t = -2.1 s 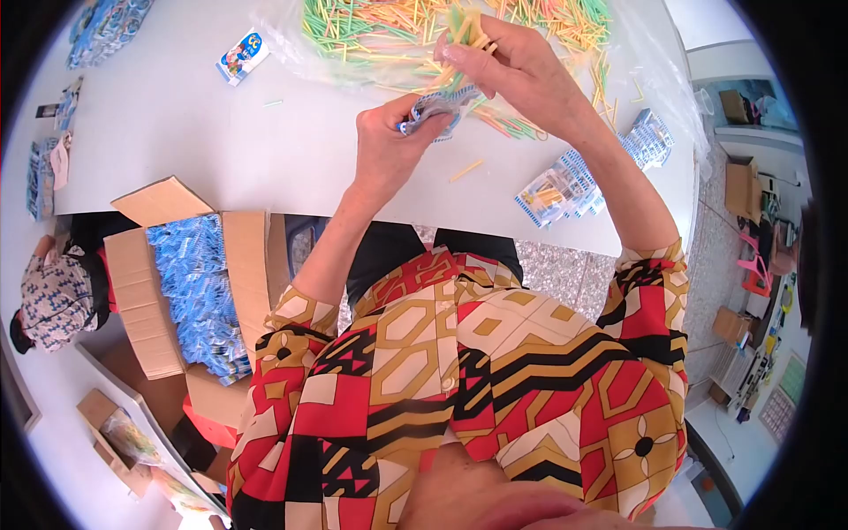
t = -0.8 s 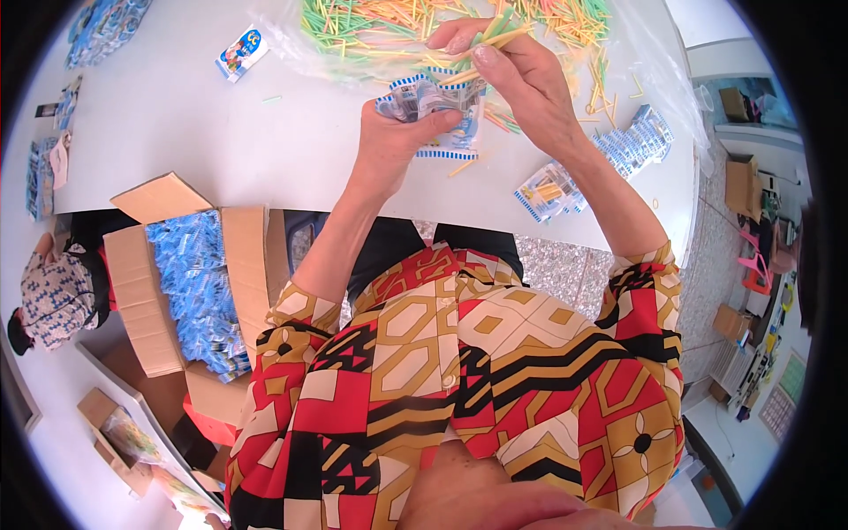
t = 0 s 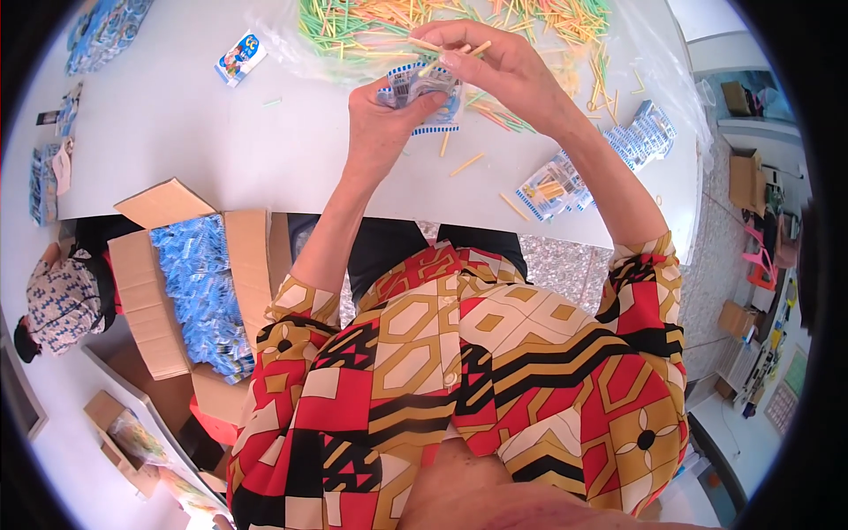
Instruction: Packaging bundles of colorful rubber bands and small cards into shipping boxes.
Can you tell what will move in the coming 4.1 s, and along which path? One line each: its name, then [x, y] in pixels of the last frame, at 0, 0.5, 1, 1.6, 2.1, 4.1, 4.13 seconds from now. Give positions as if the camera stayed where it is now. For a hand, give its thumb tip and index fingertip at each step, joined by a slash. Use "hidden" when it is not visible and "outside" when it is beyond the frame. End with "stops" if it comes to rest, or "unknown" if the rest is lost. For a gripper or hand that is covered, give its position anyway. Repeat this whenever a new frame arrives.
small blue-and-white plastic packet: [439, 99] [434, 92] [433, 87] [429, 79] [504, 84] [528, 192] [528, 192]
small blue-and-white plastic packet: [398, 87] [391, 81] [397, 82] [376, 74] [375, 85] [379, 169] [381, 169]
bunch of colorful thin sticks: [445, 56] [432, 61] [429, 74] hidden hidden hidden hidden
left hand: [438, 97]/[436, 87] [430, 89]/[429, 79] [430, 90]/[426, 76] [426, 82]/[424, 66] [405, 76]/[408, 70] [379, 148]/[394, 140] [383, 148]/[398, 140]
right hand: [448, 57]/[426, 38] [454, 32]/[429, 25] [454, 41]/[452, 33] [474, 28]/[470, 27] [537, 84]/[528, 79] [470, 146]/[464, 131] [468, 144]/[462, 129]

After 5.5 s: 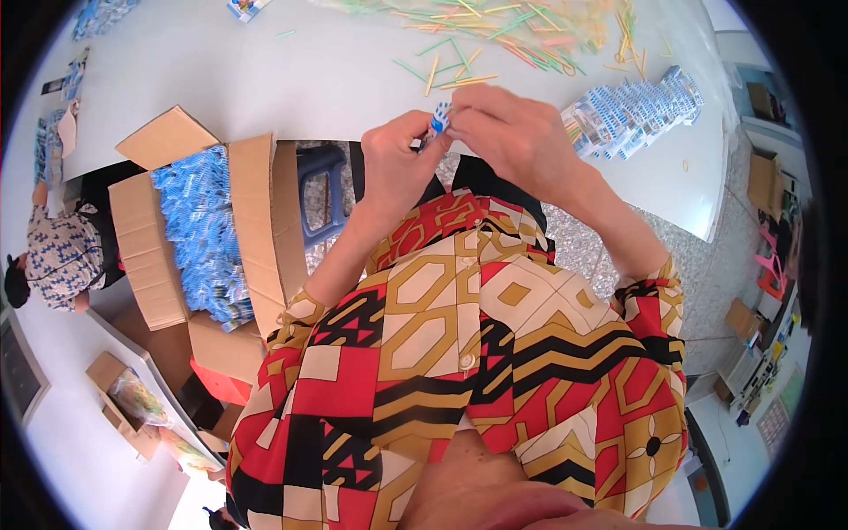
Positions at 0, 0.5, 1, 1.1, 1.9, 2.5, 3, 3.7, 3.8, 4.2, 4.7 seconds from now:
small blue-and-white plastic packet: [439, 122] [449, 130] [398, 120] [386, 118] [385, 114] [373, 122] [379, 124] stops
bunch of colorful thin sticks: [448, 66] [448, 66] [448, 66] [448, 66] [393, 52] [416, 55] [419, 60] [425, 66] [421, 67] [410, 57] [436, 45]
left hand: [447, 131]/[439, 124] [445, 149]/[445, 138] [407, 133]/[404, 125] [396, 131]/[394, 120] [395, 130]/[392, 116] [383, 135]/[380, 120] [390, 137]/[388, 122] stops
right hand: [465, 130]/[461, 118] [464, 149]/[463, 140] [476, 86]/[454, 57] [486, 76]/[459, 48] [396, 49]/[384, 37] [376, 34]/[379, 31] [400, 47]/[401, 42] [445, 51]/[420, 45] [437, 50]/[420, 46] [432, 57]/[418, 48] [444, 39]/[440, 31]

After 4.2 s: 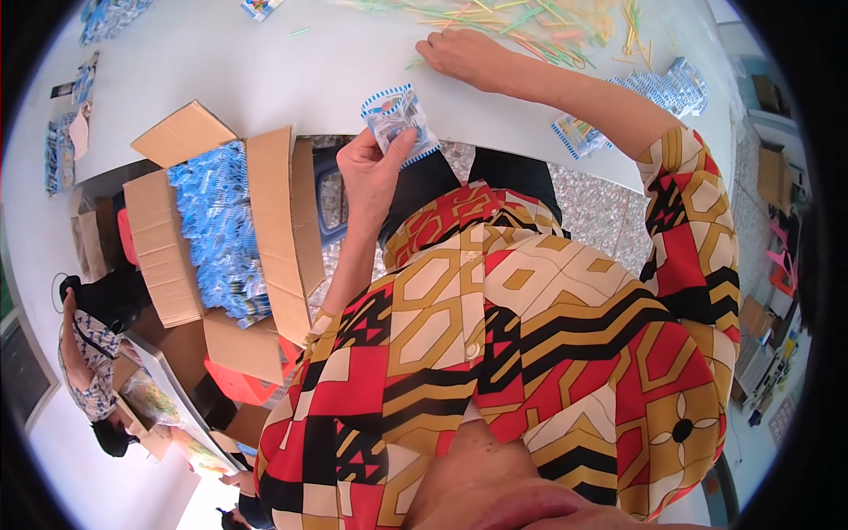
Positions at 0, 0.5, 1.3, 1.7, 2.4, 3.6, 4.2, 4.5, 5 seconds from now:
small blue-and-white plastic packet: [399, 125] [401, 121] [421, 97] [441, 83] [463, 71] [467, 52] [457, 50] [446, 49] [400, 49]
bunch of colorful thin sticks: [427, 58] [451, 47] [484, 35] [523, 1] [516, 51] [486, 10] [468, 24] [449, 27] hidden
left hand: [408, 135]/[407, 120] [410, 131]/[408, 121] [428, 108]/[426, 93] [445, 96]/[442, 88] [466, 79]/[466, 81] [468, 65]/[466, 66] [458, 59]/[459, 54] [450, 55]/[452, 50] [381, 52]/[401, 42]
right hand: [448, 59]/[434, 51] [459, 42]/[455, 33] [477, 38]/[482, 34] [498, 16]/[502, 9] [497, 61]/[488, 46] [480, 4]/[462, 7] [471, 6]/outside [457, 19]/outside [429, 39]/[412, 14]

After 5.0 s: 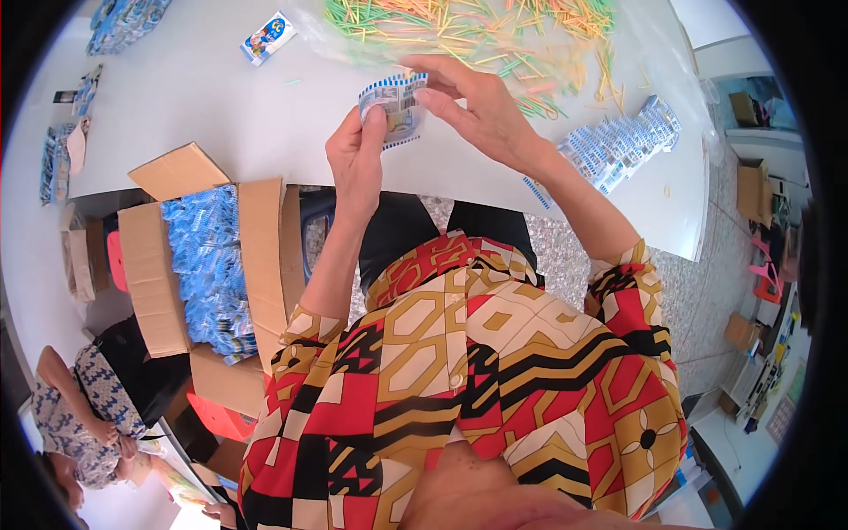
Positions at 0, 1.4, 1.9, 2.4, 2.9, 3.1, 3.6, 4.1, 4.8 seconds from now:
small blue-and-white plastic packet: [394, 109] [409, 125] [411, 130] [415, 131] [418, 131] [426, 123] [419, 115] [390, 135] [401, 131]
bunch of colorful thin sticks: hidden hidden hidden hidden [465, 5] [493, 41] [471, 42] [443, 44] [464, 41]
left hand: [376, 110]/[394, 100] [397, 135]/[407, 131] [400, 138]/[410, 132] [401, 139]/[412, 136] [408, 139]/[420, 134] [410, 135]/[418, 131] [412, 130]/[413, 132] [383, 147]/[381, 146] [387, 147]/[386, 144]
right hand: [420, 100]/[406, 74] [434, 6]/outside outside outside [455, 23]/[461, 22] [478, 42]/[482, 40] [481, 45]/[484, 49] [438, 58]/[438, 58] [456, 60]/[441, 50]

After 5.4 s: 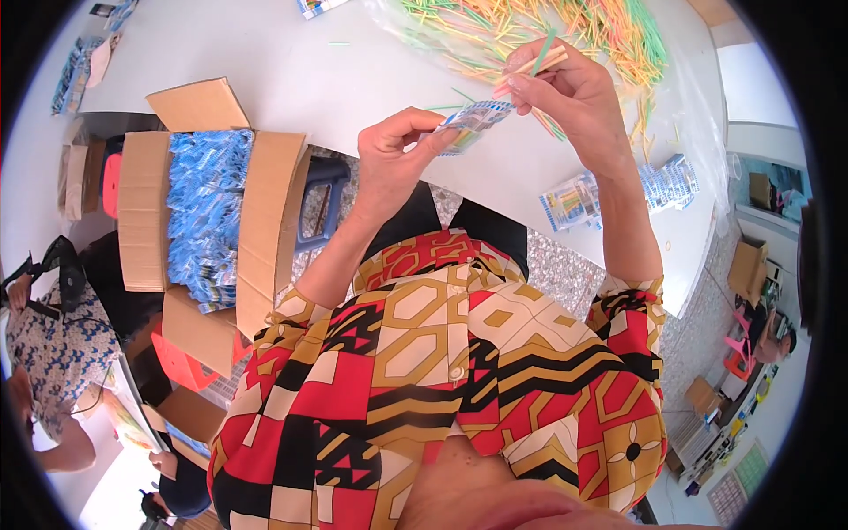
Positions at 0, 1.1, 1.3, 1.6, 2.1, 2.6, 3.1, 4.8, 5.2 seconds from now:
small blue-and-white plastic packet: [470, 126] [404, 166] [407, 175] [416, 176] [441, 200] [453, 203] [461, 214] [480, 168] [478, 165]
bunch of colorful thin sticks: [533, 66] [463, 85] [495, 111] [506, 129] [525, 165] [518, 172] [530, 178] [511, 138] [497, 137]
left hand: [446, 134]/[446, 128] [396, 171]/[406, 174] [401, 187]/[406, 189] [398, 191]/[396, 195] [428, 204]/[422, 198] [438, 204]/[436, 201] [446, 213]/[444, 211] [468, 168]/[472, 163] [468, 166]/[474, 160]
right hand: [513, 83]/[506, 73] [443, 103]/[444, 103] [477, 119]/[476, 117] [486, 139]/[496, 151] [521, 164]/[498, 161] [508, 173]/[495, 168] [520, 180]/[509, 173] [519, 137]/[489, 134] [518, 132]/[485, 100]

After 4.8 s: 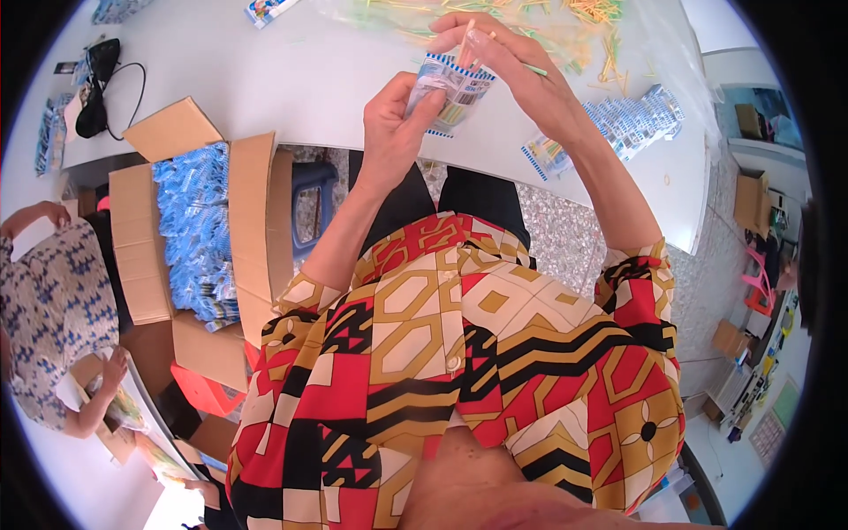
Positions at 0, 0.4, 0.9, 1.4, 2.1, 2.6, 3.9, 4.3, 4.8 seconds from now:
small blue-and-white plastic packet: [450, 94] [448, 92] [457, 100] [457, 95] [433, 90] [461, 107] [547, 157] [552, 154] [559, 153]
left hand: [438, 95]/[441, 93] [438, 93]/[443, 90] [444, 100]/[449, 98] [445, 98]/[451, 96] [419, 84]/[432, 87] [429, 102]/[445, 99] [540, 165]/[542, 112] [548, 165]/[545, 120] [557, 166]/[555, 117]
right hand: [473, 41]/[446, 53] [471, 37]/[435, 26] [463, 43]/[434, 15] [444, 32]/[418, 23] [483, 44]/[459, 26] [496, 113]/[497, 103] [586, 165]/[614, 158] [641, 143]/[656, 148] [651, 120]/[648, 124]

